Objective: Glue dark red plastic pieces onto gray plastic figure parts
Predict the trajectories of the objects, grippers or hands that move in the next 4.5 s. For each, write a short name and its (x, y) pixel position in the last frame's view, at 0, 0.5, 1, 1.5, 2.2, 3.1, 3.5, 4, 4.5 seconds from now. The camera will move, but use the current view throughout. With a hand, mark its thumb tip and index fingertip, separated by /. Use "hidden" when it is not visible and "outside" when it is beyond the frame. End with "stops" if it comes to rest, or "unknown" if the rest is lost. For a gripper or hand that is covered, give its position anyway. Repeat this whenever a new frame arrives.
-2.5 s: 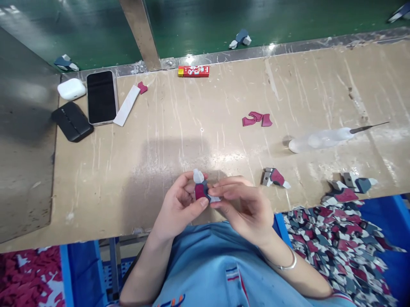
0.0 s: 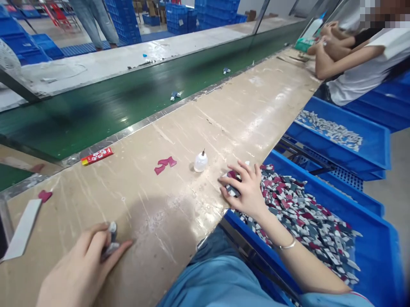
translucent glue bottle: (201, 161) (201, 161) (195, 173) (175, 231) (171, 248) (171, 245) (158, 249) (195, 189) (203, 167)
gray and white figure part: hidden (119, 241) (114, 254) (132, 269) (134, 267) (136, 266) (136, 266) (121, 273) (119, 265)
right hand: (220, 185)/(217, 181) (250, 190)/(229, 183) (192, 167)/(184, 181) (151, 255)/(158, 233) (153, 273)/(154, 249) (153, 269)/(159, 238) (147, 267)/(147, 239) (193, 182)/(185, 188) (174, 181)/(163, 181)

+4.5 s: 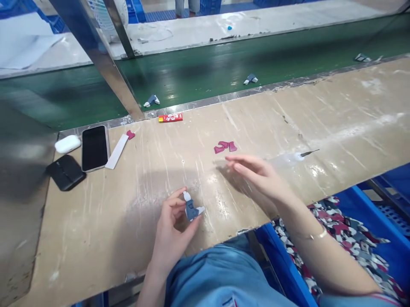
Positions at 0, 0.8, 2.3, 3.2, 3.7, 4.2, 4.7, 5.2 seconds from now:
gray and white figure part: (192, 209) (196, 208) (174, 208) (189, 207) (193, 209) (194, 211) (193, 214) (191, 211)
gray and white figure part: (250, 79) (250, 79) (190, 95) (185, 171) stops
dark red plastic piece: (219, 150) (196, 210) (169, 214) (188, 217) (194, 218) stops
left hand: (196, 214)/(181, 208) (200, 217)/(188, 203) (170, 213)/(167, 191) (185, 208)/(181, 199) (192, 211)/(188, 199) (195, 213)/(188, 202) (193, 215)/(187, 204) (190, 212)/(182, 200)
right hand: (237, 164)/(224, 160) (208, 217)/(194, 218) (186, 99)/(186, 98) (189, 217)/(179, 195) (194, 216)/(183, 193) (195, 217)/(182, 198) (195, 220)/(183, 205) (197, 222)/(185, 194)

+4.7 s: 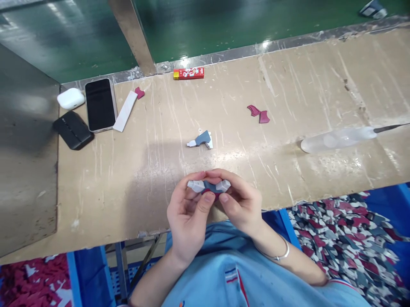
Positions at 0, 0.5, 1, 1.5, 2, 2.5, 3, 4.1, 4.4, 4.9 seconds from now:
translucent glue bottle: (338, 139) (338, 139) (338, 139) (338, 139) (338, 139) (338, 139) (331, 135) (265, 175) (265, 178) (266, 190)
gray and white figure part: (209, 187) (207, 183) (212, 183) (220, 188) (232, 191) (347, 165) stops
gray and white figure part: (202, 140) (202, 140) (202, 140) (202, 140) (202, 140) (202, 138) (200, 187) (207, 180) stops
dark red plastic piece: (212, 195) (213, 193) (210, 189) (217, 195) (228, 197) (354, 162) stops
left hand: (214, 188)/(206, 175) (212, 184)/(200, 170) (217, 184)/(209, 163) (221, 198)/(210, 166) (222, 193)/(217, 180) (201, 140)/(204, 138) (196, 188)/(199, 181) (211, 190)/(204, 156) (210, 192)/(206, 158) (207, 193)/(207, 160)
right hand: (214, 193)/(200, 175) (216, 196)/(205, 164) (213, 195)/(206, 174) (224, 194)/(214, 187) (239, 196)/(235, 189) (374, 153)/(382, 152) (327, 141)/(305, 126) (246, 179)/(248, 167) (239, 184)/(247, 171) (242, 196)/(240, 179)

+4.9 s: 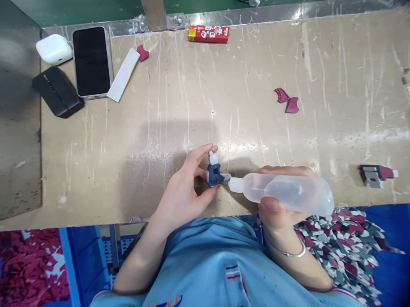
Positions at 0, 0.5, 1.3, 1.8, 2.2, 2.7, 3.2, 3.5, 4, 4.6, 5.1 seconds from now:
translucent glue bottle: (286, 193) (303, 202) (297, 197) (286, 195) (373, 137) (367, 139) stops
gray and white figure part: (215, 173) (215, 173) (215, 173) (214, 174) (214, 175) (212, 176) (212, 176) (213, 176) (211, 178) (209, 174) (204, 175)
dark red plastic piece: (292, 106) (292, 106) (292, 106) (292, 106) (292, 106) (285, 105) (260, 147) (256, 154) (213, 180) (211, 176) (202, 176)
left hand: (210, 185)/(217, 149) (212, 184)/(218, 148) (210, 184)/(218, 149) (209, 185)/(216, 150) (210, 182)/(211, 150) (209, 184)/(209, 150) (213, 185)/(210, 150) (213, 186)/(211, 150) (213, 189)/(215, 150) (209, 188)/(213, 151) (209, 182)/(197, 145)
right hand: (258, 197)/(255, 176) (277, 201)/(266, 175) (269, 202)/(263, 177) (264, 197)/(267, 171) (361, 137)/(382, 125) (288, 116)/(273, 107) (251, 148)/(245, 141) (257, 156)/(249, 147) (226, 189)/(207, 184) (219, 187)/(208, 178) (237, 165)/(234, 137)

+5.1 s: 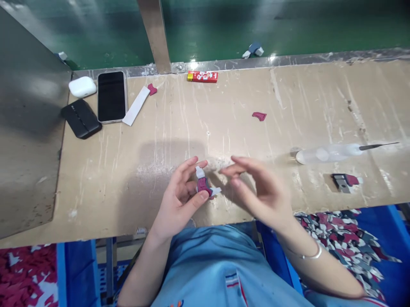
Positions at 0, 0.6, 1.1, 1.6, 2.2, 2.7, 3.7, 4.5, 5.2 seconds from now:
gray and white figure part: (204, 184) (146, 168) (163, 179) (199, 190) (209, 197) (208, 197) (224, 196) (227, 209) (265, 218)
gray and white figure part: (254, 50) (225, 42) (197, 132) (203, 130) stops
dark red plastic piece: (203, 185) (150, 172) (163, 180) (195, 191) (203, 198) (202, 198) (218, 202) (225, 203) (267, 227)
left hand: (208, 190)/(198, 160) (161, 173)/(167, 165) (176, 180)/(177, 168) (211, 195)/(194, 176) (218, 202)/(195, 188) (217, 204)/(190, 192) (216, 201)/(213, 178) (237, 230)/(220, 192) (239, 211)/(227, 215)
right hand: (230, 176)/(226, 154) (219, 40)/(215, 53) (196, 141)/(185, 128) (211, 192)/(198, 187) (217, 199)/(208, 201) (216, 200)/(205, 201) (214, 197)/(218, 188) (227, 218)/(221, 205) (237, 215)/(235, 207)

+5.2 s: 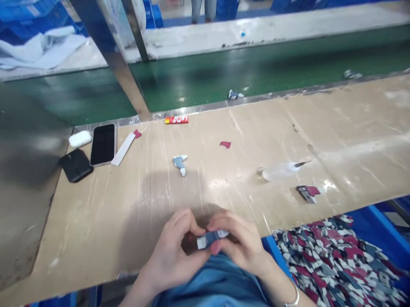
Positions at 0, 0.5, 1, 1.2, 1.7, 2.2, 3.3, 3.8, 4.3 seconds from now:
translucent glue bottle: (279, 171) (279, 171) (279, 171) (279, 171) (279, 171) (279, 171) (279, 171) (248, 200) (244, 210)
gray and white figure part: (212, 239) (315, 185) (352, 181) (352, 181) (335, 186) (331, 180) (329, 184) stops
gray and white figure part: (234, 95) (234, 95) (210, 119) (197, 132) (173, 218) (177, 213) (183, 218) (196, 213) (188, 214)
dark red plastic piece: (215, 247) (320, 183) (354, 180) (354, 180) (337, 183) (334, 179) (336, 181) (336, 181) hidden
left hand: (213, 235)/(200, 242) (217, 119)/(218, 113) unknown
right hand: (206, 241)/(205, 232) (301, 197)/(299, 193) (289, 204)/(276, 189) (319, 181)/(258, 167) (338, 192)/(333, 194) (327, 186)/(325, 187) (330, 184)/(265, 184) (259, 190)/(238, 191) (228, 216)/(226, 201)

